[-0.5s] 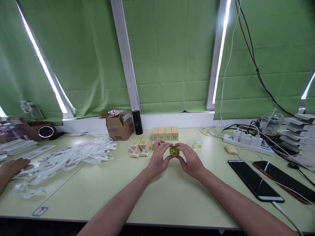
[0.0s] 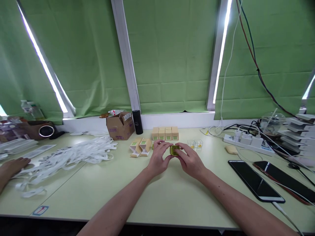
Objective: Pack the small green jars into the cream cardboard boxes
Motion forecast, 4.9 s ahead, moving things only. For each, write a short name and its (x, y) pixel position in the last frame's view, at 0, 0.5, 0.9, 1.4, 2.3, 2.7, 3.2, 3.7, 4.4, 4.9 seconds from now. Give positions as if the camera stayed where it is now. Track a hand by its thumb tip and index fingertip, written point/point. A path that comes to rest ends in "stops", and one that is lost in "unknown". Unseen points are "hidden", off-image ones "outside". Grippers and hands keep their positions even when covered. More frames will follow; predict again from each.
small green jar lid: (174, 150) (174, 150) (174, 150) (174, 150) (174, 150) (173, 149) (174, 150) (175, 153) (164, 142) (164, 142)
left hand: (172, 154)/(174, 145) (172, 154)/(174, 145) (172, 154)/(174, 145) (172, 154)/(174, 145) (173, 154)/(173, 145) (172, 150)/(171, 155) (167, 152)/(170, 145) (171, 156)/(177, 149) (165, 145)/(162, 138) (165, 146)/(163, 139)
right hand: (179, 155)/(172, 150) (179, 154)/(173, 151) (179, 155)/(172, 152) (179, 155)/(172, 152) (179, 155)/(175, 145) (180, 156)/(174, 146) (177, 154)/(174, 144) (177, 155)/(174, 146) (186, 149)/(181, 144) (185, 147)/(182, 147)

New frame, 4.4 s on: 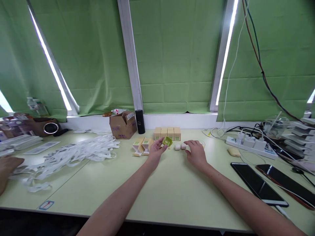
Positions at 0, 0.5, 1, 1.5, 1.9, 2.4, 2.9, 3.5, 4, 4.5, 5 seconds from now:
small green jar lid: (167, 142) (167, 142) (167, 142) (168, 142) (170, 145) (171, 145) (173, 147) (174, 148) (174, 147) (171, 144) (172, 147)
small white insert: (183, 146) (182, 146) (182, 140) (179, 145) (179, 147) (178, 146) (178, 148) (178, 148) (178, 148) (175, 147) (176, 150)
left hand: (168, 145)/(165, 138) (168, 146)/(166, 139) (167, 146)/(164, 139) (168, 146)/(166, 139) (170, 147)/(168, 141) (171, 146)/(170, 141) (174, 148)/(173, 142) (175, 150)/(174, 144) (178, 153)/(176, 142) (176, 149)/(174, 140) (178, 150)/(179, 148)
right hand: (188, 150)/(184, 144) (187, 148)/(184, 148) (184, 140)/(181, 142) (180, 149)/(181, 143) (178, 150)/(179, 143) (177, 147)/(176, 143) (177, 147)/(175, 145) (177, 147)/(175, 145) (177, 147)/(177, 147) (175, 150)/(177, 145) (178, 152)/(173, 147)

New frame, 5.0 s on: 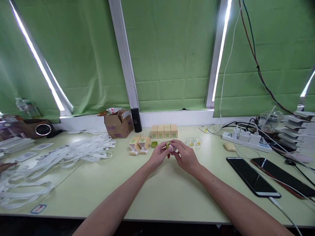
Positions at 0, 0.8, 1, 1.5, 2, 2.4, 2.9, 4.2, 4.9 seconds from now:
small white insert: (171, 148) (172, 148) (171, 149) (170, 148) (170, 148) (169, 148) (168, 148) (169, 147) (170, 142)
left hand: (173, 148)/(174, 146) (173, 149)/(172, 138) (171, 148)/(173, 140) (173, 147)/(172, 140) (173, 147)/(171, 139) (171, 147)/(169, 138) (175, 148)/(172, 137) (172, 146)/(170, 139) (164, 143)/(167, 139)
right hand: (174, 150)/(168, 145) (174, 150)/(169, 144) (174, 151)/(169, 145) (175, 150)/(169, 144) (175, 150)/(168, 144) (175, 150)/(168, 144) (174, 151)/(168, 144) (173, 151)/(168, 144) (172, 148)/(174, 141)

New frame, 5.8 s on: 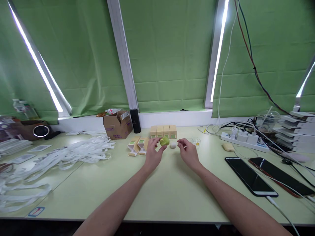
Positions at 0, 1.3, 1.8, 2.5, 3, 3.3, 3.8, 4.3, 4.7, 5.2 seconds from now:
small green jar lid: (164, 141) (157, 139) (157, 138) (157, 138) (162, 141) (165, 142) (166, 144) (168, 146) (168, 144) (169, 142)
small white insert: hidden (161, 140) (161, 140) (160, 140) (165, 143) (167, 146) (168, 148) hidden hidden hidden
clear plastic jar body: hidden (168, 157) (169, 157) (165, 155) (168, 150) (168, 150) (169, 151) (169, 150) (170, 148) (170, 147)
left hand: (165, 145)/(163, 139) (158, 139)/(159, 141) (157, 138)/(159, 140) (157, 138)/(158, 141) (162, 140)/(162, 142) (164, 142)/(164, 144) (165, 144)/(165, 146) (165, 143)/(166, 144) (162, 142)/(162, 140) (171, 150)/(166, 140)
right hand: (179, 143)/(177, 143) (173, 158)/(170, 155) (172, 161)/(171, 155) (168, 160)/(166, 151) (169, 151)/(169, 151) (169, 151)/(169, 151) (169, 151)/(169, 150) (169, 150)/(169, 150) (171, 149)/(170, 148) (172, 147)/(172, 145)

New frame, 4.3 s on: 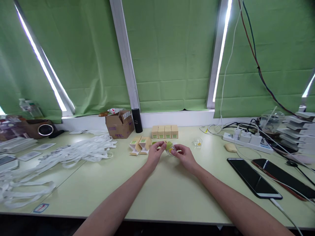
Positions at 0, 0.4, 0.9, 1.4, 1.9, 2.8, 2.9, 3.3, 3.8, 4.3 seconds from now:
left hand: (167, 143)/(167, 144) (163, 142)/(164, 140) (172, 150)/(167, 139) (172, 149)/(167, 139) (172, 149)/(168, 140) (171, 148)/(168, 141) (171, 148)/(168, 141) (171, 151)/(168, 143) (164, 144)/(163, 148) (171, 150)/(170, 140)
right hand: (170, 150)/(171, 150) (172, 148)/(172, 148) (173, 147)/(174, 145) (173, 149)/(175, 138) (173, 149)/(174, 140) (173, 148)/(173, 139) (173, 149)/(173, 139) (175, 147)/(172, 144) (180, 143)/(173, 143) (170, 152)/(175, 144)

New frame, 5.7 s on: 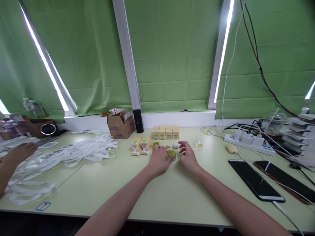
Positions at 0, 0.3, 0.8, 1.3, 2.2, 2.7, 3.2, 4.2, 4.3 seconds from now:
open cream cardboard box: (146, 145) (146, 145) (144, 142) (150, 130) (176, 135) (180, 134) (176, 140) (173, 152) (173, 148)
left hand: (174, 156)/(172, 149) (156, 145)/(154, 143) (152, 148)/(150, 151) (156, 143)/(159, 137) (173, 157)/(182, 147) (175, 159)/(181, 152) (169, 149)/(166, 138) (166, 150)/(166, 145) (168, 151)/(166, 143)
right hand: (182, 158)/(178, 145) (182, 158)/(178, 145) (182, 158)/(178, 145) (178, 147)/(179, 142) (181, 142)/(183, 137) (180, 142)/(183, 136) (178, 148)/(179, 138) (175, 155)/(176, 144) (177, 152)/(178, 139)

